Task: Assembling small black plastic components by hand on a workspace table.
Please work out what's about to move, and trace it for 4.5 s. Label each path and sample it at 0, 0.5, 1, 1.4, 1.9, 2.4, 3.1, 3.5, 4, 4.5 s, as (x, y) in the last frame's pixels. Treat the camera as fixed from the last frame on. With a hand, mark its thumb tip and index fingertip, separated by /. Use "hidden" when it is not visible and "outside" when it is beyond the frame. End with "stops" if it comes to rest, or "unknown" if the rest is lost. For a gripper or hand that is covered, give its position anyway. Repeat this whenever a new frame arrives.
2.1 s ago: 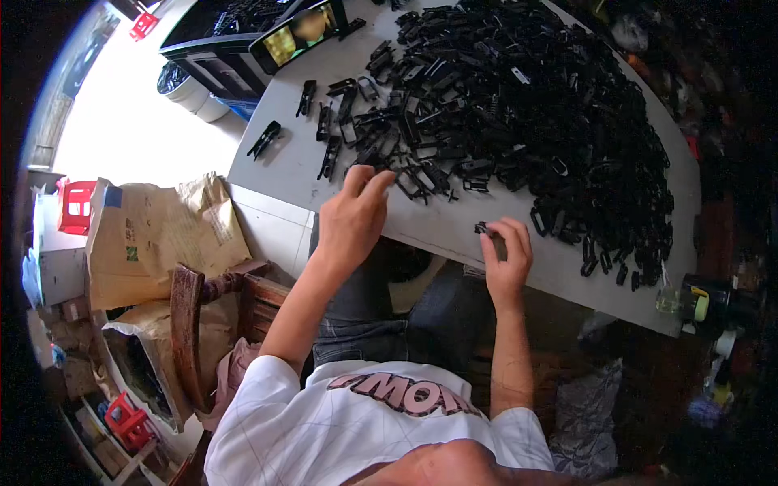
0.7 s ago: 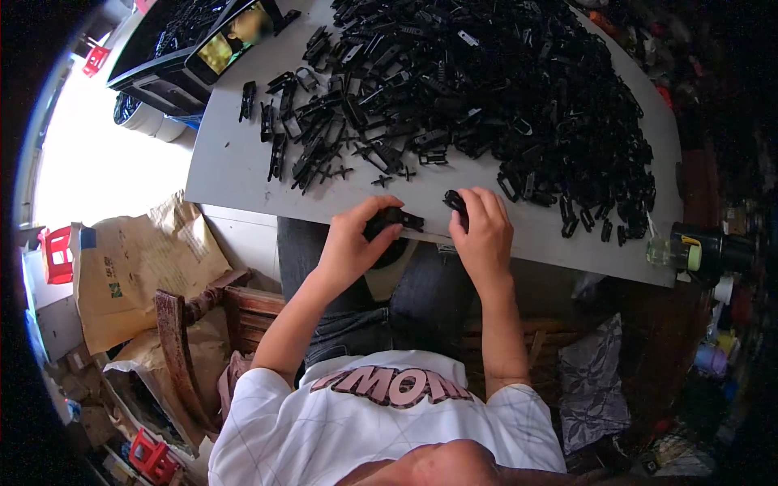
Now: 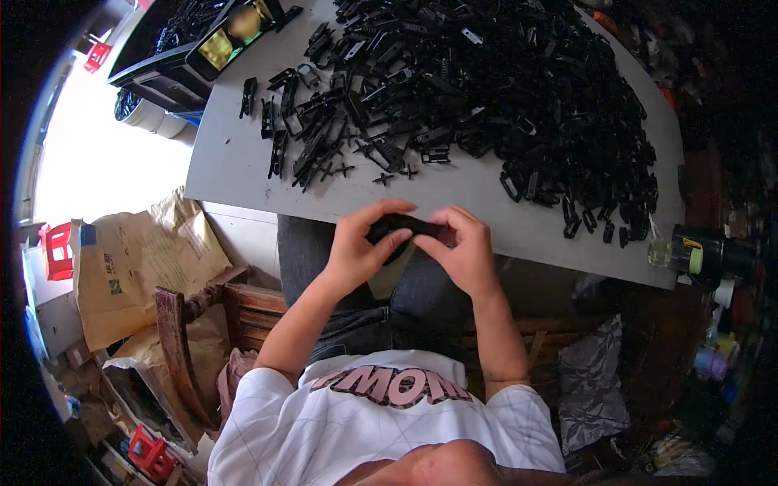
black plastic clip: (399, 224) (371, 220) hidden hidden hidden hidden hidden hidden hidden hidden
black plastic clip: (310, 159) (310, 159) (310, 159) (312, 148) (326, 187) (381, 212) (382, 210) (381, 221) (392, 246) (397, 245)
small black plastic bracket: (424, 228) (391, 221) hidden hidden hidden hidden hidden hidden hidden hidden
black plastic frame: (428, 228) (390, 220) hidden hidden hidden hidden hidden hidden hidden hidden
small black plastic bracket: (435, 158) (435, 158) (438, 156) (443, 190) (449, 193) (449, 193) (419, 212) (404, 221) hidden hidden
black plastic frame: (383, 156) (383, 156) (383, 156) (383, 156) (379, 150) (489, 195) (424, 210) (403, 219) hidden hidden
left hand: (403, 228)/(405, 204) (370, 223)/(372, 206) (342, 204)/(334, 201) (320, 171)/(311, 161) (335, 186)/(330, 157) (380, 222)/(382, 197) (380, 222)/(385, 198) (387, 223)/(389, 196) (391, 255)/(397, 232) (392, 246)/(399, 230)
right hand: (420, 242)/(428, 227) (404, 217)/(413, 199) (442, 168)/(444, 155) (444, 193)/(450, 185) (381, 171)/(383, 161) (491, 198)/(499, 183) (423, 221)/(424, 198) (403, 227)/(412, 206) (480, 170)/(484, 162) (468, 164)/(478, 152)

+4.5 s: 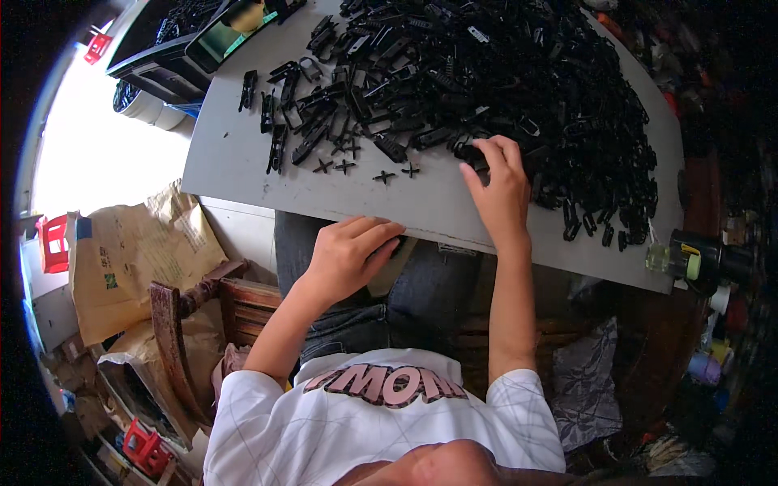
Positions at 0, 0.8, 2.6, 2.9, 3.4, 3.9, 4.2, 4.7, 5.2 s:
black plastic clip: (309, 146) (309, 146) (309, 146) (309, 146) (309, 146) (309, 146) (309, 146) (310, 139) (345, 178)
small black plastic bracket: hidden hidden (444, 235) (440, 239) (434, 248) (428, 197) (429, 194) (434, 186) (434, 186)
small black plastic bracket: hidden (475, 161) (447, 234) (442, 244) (441, 250) (459, 206) stops
black plastic frame: hidden hidden (459, 158) (459, 158) (459, 158) (459, 158) (459, 158) (465, 163) (469, 212)
left hand: (391, 244)/(398, 228) (418, 197)/(427, 186) (422, 260)/(423, 250) (424, 246)/(426, 240) (424, 252)/(423, 245) (408, 211)/(421, 198) (412, 210)/(428, 189) (315, 150)/(306, 133) (341, 193)/(331, 168)
right hand: (470, 163)/(480, 151) (469, 164)/(475, 148) (444, 223)/(436, 212) (454, 216)/(441, 208) (446, 227)/(446, 239) (457, 201)/(466, 189) (463, 209)/(466, 189) (467, 175)/(474, 156) (467, 221)/(477, 203)

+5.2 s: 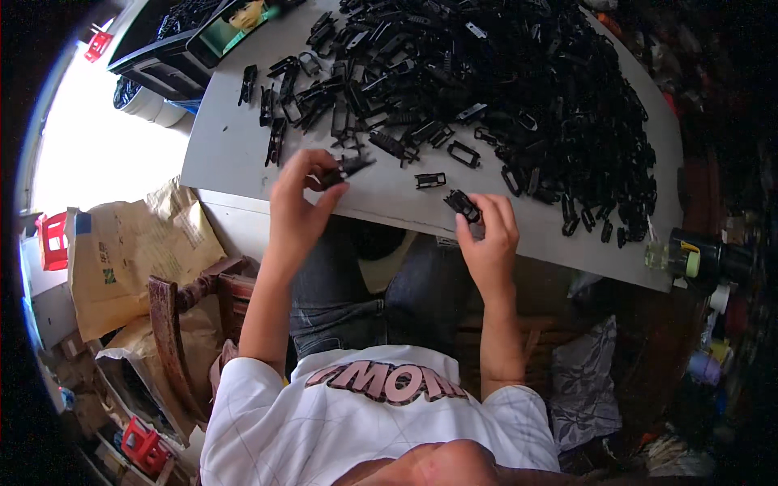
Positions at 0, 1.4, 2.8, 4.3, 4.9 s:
black plastic clip: (275, 141) (275, 141) (376, 198) hidden hidden
black plastic clip: (266, 106) (266, 106) (266, 106) (262, 114) (312, 188)
black plastic clip: (343, 171) (384, 226) hidden hidden hidden
small black plastic bracket: (430, 180) (430, 180) (407, 200) hidden hidden
small black plastic bracket: (458, 204) (409, 230) hidden hidden hidden
black plastic frame: (466, 207) (409, 229) hidden hidden hidden
black plastic frame: (463, 153) (463, 153) (413, 198) hidden hidden
black plastic frame: hidden hidden (512, 181) (512, 181) (491, 187)
left hand: (339, 186)/(329, 162) (380, 224)/(387, 207) (374, 211)/(376, 186) (258, 132)/(258, 111) (303, 194)/(313, 171)
right hand: (464, 216)/(474, 197) (418, 239)/(425, 222) (419, 206)/(417, 184) (463, 185)/(471, 180) (504, 183)/(504, 177)

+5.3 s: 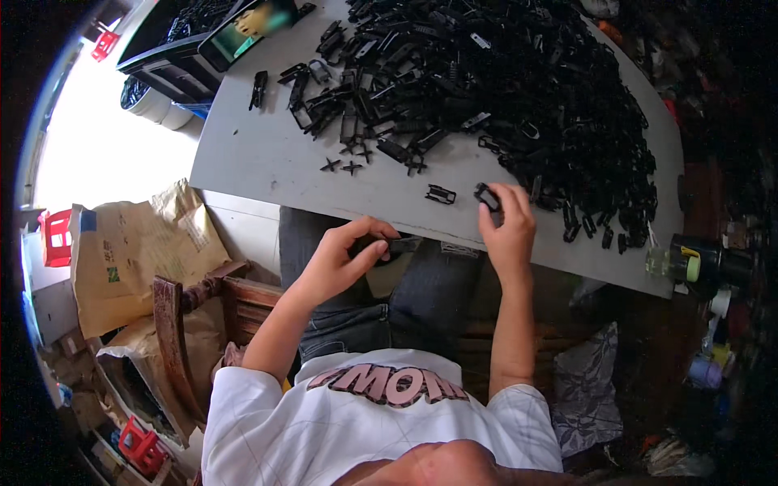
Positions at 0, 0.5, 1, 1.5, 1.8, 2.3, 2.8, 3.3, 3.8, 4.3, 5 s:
black plastic clip: (387, 245) (384, 243) (389, 235) (408, 240) (409, 244) hidden hidden hidden hidden hidden hidden
black plastic clip: (258, 90) (258, 90) (258, 90) (258, 90) (258, 90) (258, 90) (259, 87) (287, 161) (408, 214) (408, 215) (409, 208)
small black plastic bracket: (440, 194) (440, 198) (421, 233) (427, 243) (429, 247) hidden hidden hidden hidden hidden hidden
black plastic frame: (489, 198) (443, 196) (429, 237) (431, 244) (434, 247) hidden hidden hidden hidden hidden hidden
small black plastic bracket: hidden hidden hidden hidden hidden (484, 162) (484, 185) (485, 186) (485, 186) (485, 186) (431, 213)
black plastic frame: hidden hidden hidden hidden hidden hidden hidden (382, 177) (478, 213) (492, 203) (434, 215)
left hand: (381, 243)/(392, 234) (392, 254)/(400, 233) (390, 245)/(399, 220) (403, 247)/(413, 212) (401, 256)/(416, 220) (409, 249)/(415, 231) (264, 93)/(260, 76) (297, 161)/(294, 134) (402, 219)/(407, 194) (395, 220)/(401, 196) (401, 221)/(408, 199)
right hand: (483, 206)/(494, 185) (446, 206)/(447, 189) (428, 242)/(424, 219) (422, 254)/(426, 226) (432, 248)/(438, 236) (486, 164)/(486, 153) (489, 176)/(497, 174) (399, 176)/(396, 166) (491, 226)/(487, 207) (494, 215)/(498, 194) (436, 224)/(435, 202)

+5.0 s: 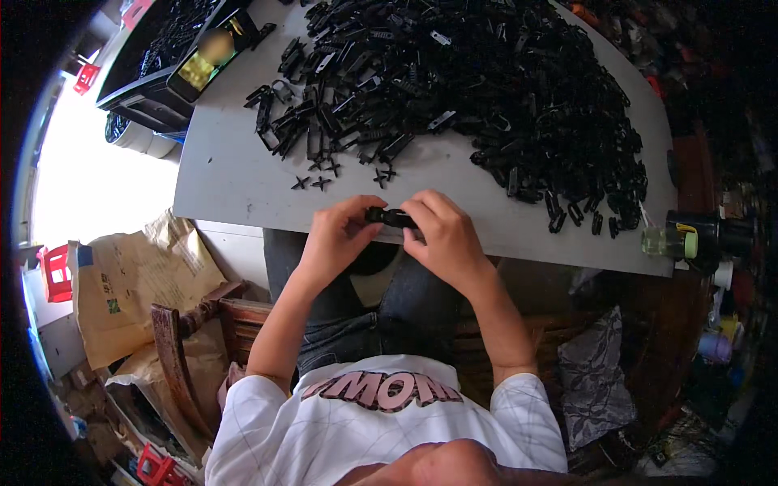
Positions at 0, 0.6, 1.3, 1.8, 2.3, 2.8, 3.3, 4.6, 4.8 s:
black plastic clip: (382, 216) (387, 226) (375, 230) (376, 229) (375, 235) (373, 235) (367, 241) (358, 234) (354, 233)
black plastic frame: hidden hidden hidden hidden (472, 175) (494, 178) stops
left hand: (377, 230)/(381, 206) (382, 235)/(388, 216) (376, 222)/(378, 214) (376, 222)/(376, 213) (374, 225)/(374, 221) (372, 227)/(372, 221) (362, 226)/(362, 221) (354, 224)/(353, 222) (353, 225)/(350, 222)
right hand: (412, 229)/(408, 207) (397, 241)/(405, 236) (429, 147)/(436, 124) (527, 181)/(527, 170) (486, 190)/(484, 177) (523, 218)/(522, 208) (511, 222)/(521, 207) (604, 212)/(604, 198) (603, 228)/(603, 216)

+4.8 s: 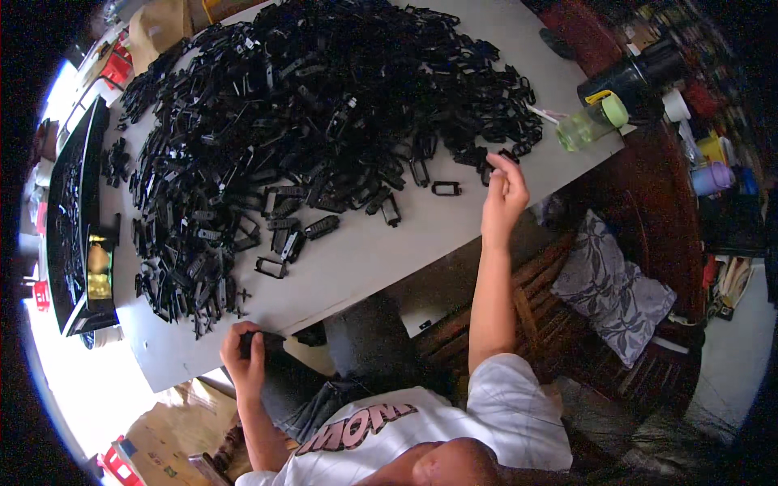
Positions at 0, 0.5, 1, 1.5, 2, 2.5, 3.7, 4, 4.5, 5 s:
black plastic clip: (260, 341) (250, 348) (245, 349) (247, 351) (247, 351) (247, 350) (269, 331) (275, 332) (264, 340) (263, 335)
left hand: (256, 334)/(254, 333) (253, 336)/(252, 335) (251, 339)/(249, 338) (254, 341)/(251, 339) (254, 341)/(251, 341) (251, 340)/(249, 339) (263, 322)/(262, 320) (267, 323)/(265, 320) (256, 333)/(254, 331) (254, 329)/(250, 326)
right hand: (496, 169)/(489, 157) (494, 189)/(488, 179) (422, 134)/(417, 122) (435, 113)/(438, 110) (517, 140)/(515, 137) (467, 161)/(465, 151) (519, 173)/(520, 162) (509, 126)/(508, 115) (495, 96)/(492, 87) (444, 54)/(431, 45)

